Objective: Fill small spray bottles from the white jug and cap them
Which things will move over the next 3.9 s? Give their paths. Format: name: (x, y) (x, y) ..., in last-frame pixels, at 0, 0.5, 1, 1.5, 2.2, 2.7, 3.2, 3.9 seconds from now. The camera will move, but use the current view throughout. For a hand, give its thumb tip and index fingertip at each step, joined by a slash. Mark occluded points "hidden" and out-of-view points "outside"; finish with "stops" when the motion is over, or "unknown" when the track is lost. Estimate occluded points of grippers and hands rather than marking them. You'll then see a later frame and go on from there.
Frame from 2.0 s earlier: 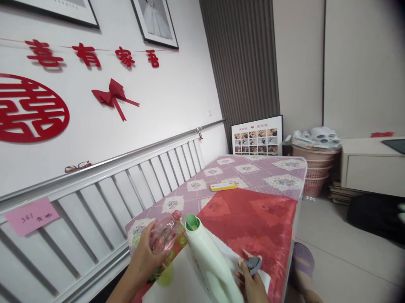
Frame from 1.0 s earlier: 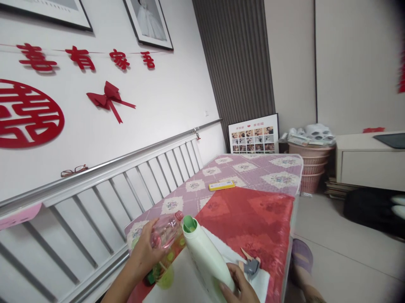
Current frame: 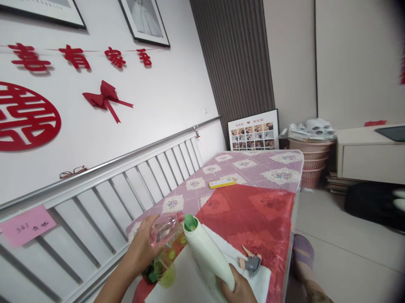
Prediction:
left hand: (159, 241)/(159, 216) (159, 238)/(161, 213) (157, 237)/(161, 211) (156, 236)/(162, 210) (156, 234)/(162, 209) (156, 232)/(163, 209) stops

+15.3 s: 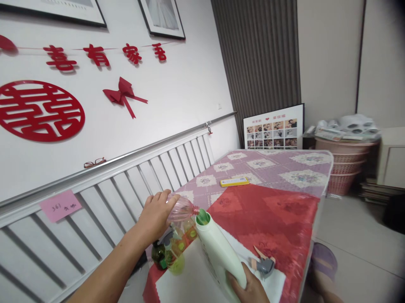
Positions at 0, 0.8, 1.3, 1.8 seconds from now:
left hand: (164, 218)/(178, 197) (165, 218)/(179, 196) (165, 214)/(180, 194) (164, 208)/(186, 193)

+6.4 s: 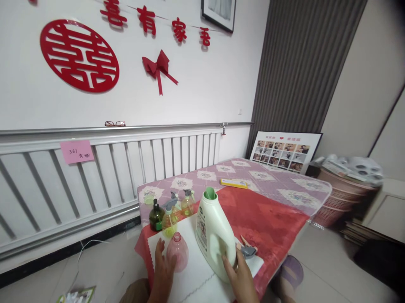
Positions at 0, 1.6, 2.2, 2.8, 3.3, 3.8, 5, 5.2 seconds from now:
left hand: (171, 252)/(160, 241) (188, 221)/(193, 242) (170, 255)/(169, 266) (179, 255)/(162, 241) (182, 260)/(165, 246) (180, 258)/(163, 246) unknown
right hand: (223, 254)/(227, 246) (221, 227)/(218, 249) (235, 268)/(240, 285) (256, 269)/(253, 258) (247, 266)/(239, 244) (244, 262)/(235, 246) (229, 245)/(229, 239) (222, 244)/(225, 242)

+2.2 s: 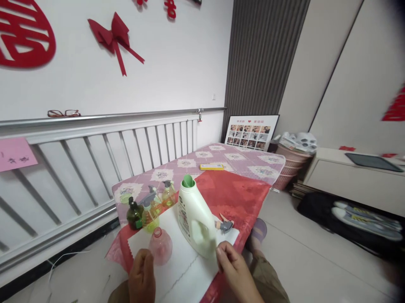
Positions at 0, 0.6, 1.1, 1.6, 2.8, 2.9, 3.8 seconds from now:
left hand: (150, 252)/(151, 262) (163, 246)/(144, 237) (167, 250)/(149, 241) (164, 249)/(146, 241) unknown
right hand: (216, 247)/(220, 260) (234, 238)/(231, 230) (226, 238)/(219, 221) (224, 235)/(216, 222) (210, 226)/(210, 220) (203, 226)/(206, 222) (202, 223)/(206, 219)

